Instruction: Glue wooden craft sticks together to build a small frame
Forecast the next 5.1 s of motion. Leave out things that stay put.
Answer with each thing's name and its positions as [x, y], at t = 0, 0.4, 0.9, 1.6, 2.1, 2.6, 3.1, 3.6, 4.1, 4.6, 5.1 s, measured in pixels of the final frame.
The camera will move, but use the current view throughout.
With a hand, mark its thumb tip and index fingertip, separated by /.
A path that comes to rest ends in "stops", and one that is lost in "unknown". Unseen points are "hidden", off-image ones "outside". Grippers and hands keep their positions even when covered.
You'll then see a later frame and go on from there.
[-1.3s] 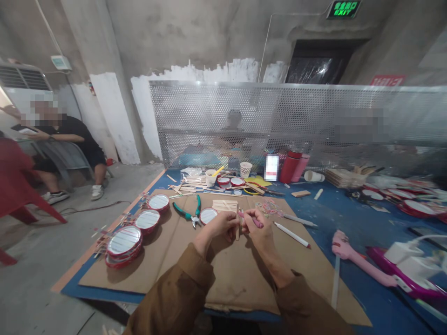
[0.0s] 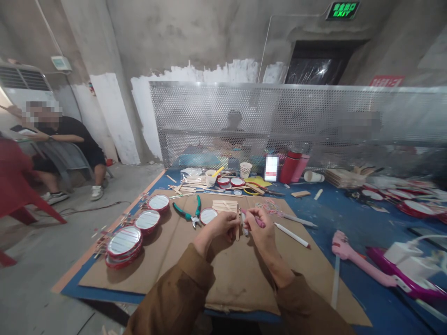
pink pen-shaped tool: [256, 219] [253, 219] [253, 219] [253, 220] [252, 220] [253, 219] [252, 220] [253, 220] [253, 220] [289, 218] [254, 221]
right hand: [246, 210]/[248, 214] [244, 211]/[245, 215] [244, 211]/[244, 215] [244, 211]/[244, 216] [243, 212]/[243, 217] [244, 211]/[244, 215] [243, 212]/[243, 216] [244, 213]/[243, 216] [244, 212]/[244, 216] [276, 206]/[277, 205] [245, 212]/[244, 216]

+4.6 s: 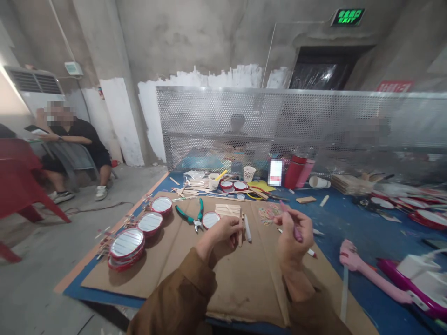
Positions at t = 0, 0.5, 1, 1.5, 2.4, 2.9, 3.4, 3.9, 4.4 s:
pink pen-shaped tool: [293, 225] [257, 227] stops
right hand: [280, 212]/[281, 211] [247, 217]/[247, 222] stops

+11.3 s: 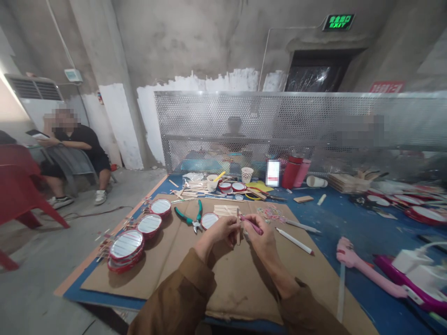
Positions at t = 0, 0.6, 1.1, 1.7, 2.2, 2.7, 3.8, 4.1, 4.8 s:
pink pen-shaped tool: [254, 225] [251, 226] [251, 225] [252, 226] [253, 226] [254, 226] [247, 228] [247, 221] [259, 217]
right hand: [244, 220]/[243, 221] [243, 222]/[241, 223] [245, 221]/[243, 220] [244, 221]/[243, 222] [245, 221]/[244, 221] [245, 221]/[244, 220] [239, 223]/[233, 220] [238, 215]/[233, 213] [248, 210]/[248, 211]

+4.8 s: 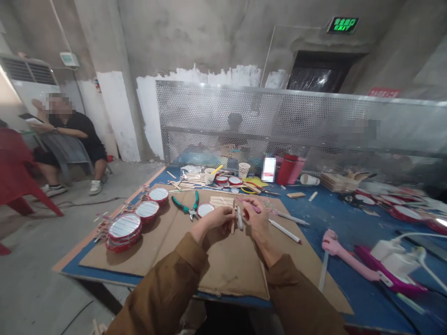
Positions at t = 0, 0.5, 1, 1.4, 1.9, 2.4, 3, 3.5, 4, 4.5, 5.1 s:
pink pen-shaped tool: [253, 207] [251, 210] [248, 210] [249, 211] [248, 211] [249, 211] [248, 211] [249, 210] [252, 214] [191, 233] [212, 227]
right hand: [243, 200]/[242, 201] [245, 200]/[246, 210] [241, 202]/[242, 211] [241, 202]/[242, 209] [240, 203]/[240, 211] [242, 202]/[240, 209] [241, 202]/[240, 210] [241, 203]/[241, 210] [243, 202]/[240, 205] [185, 232]/[174, 228] [204, 226]/[198, 214]

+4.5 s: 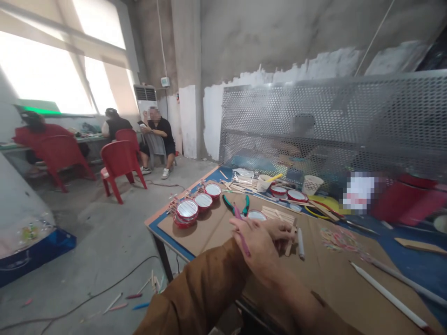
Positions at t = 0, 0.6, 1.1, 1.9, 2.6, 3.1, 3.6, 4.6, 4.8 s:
pink pen-shaped tool: [242, 235] [266, 239] [351, 255] [338, 244] [320, 244] [322, 246] [317, 244] stops
right hand: [235, 232]/[225, 224] [256, 234]/[252, 220] [338, 238]/[332, 243] [326, 226]/[312, 226] [309, 230]/[308, 237] [310, 230]/[308, 236] [307, 229]/[306, 233] [304, 229]/[302, 233] [303, 228]/[302, 234]

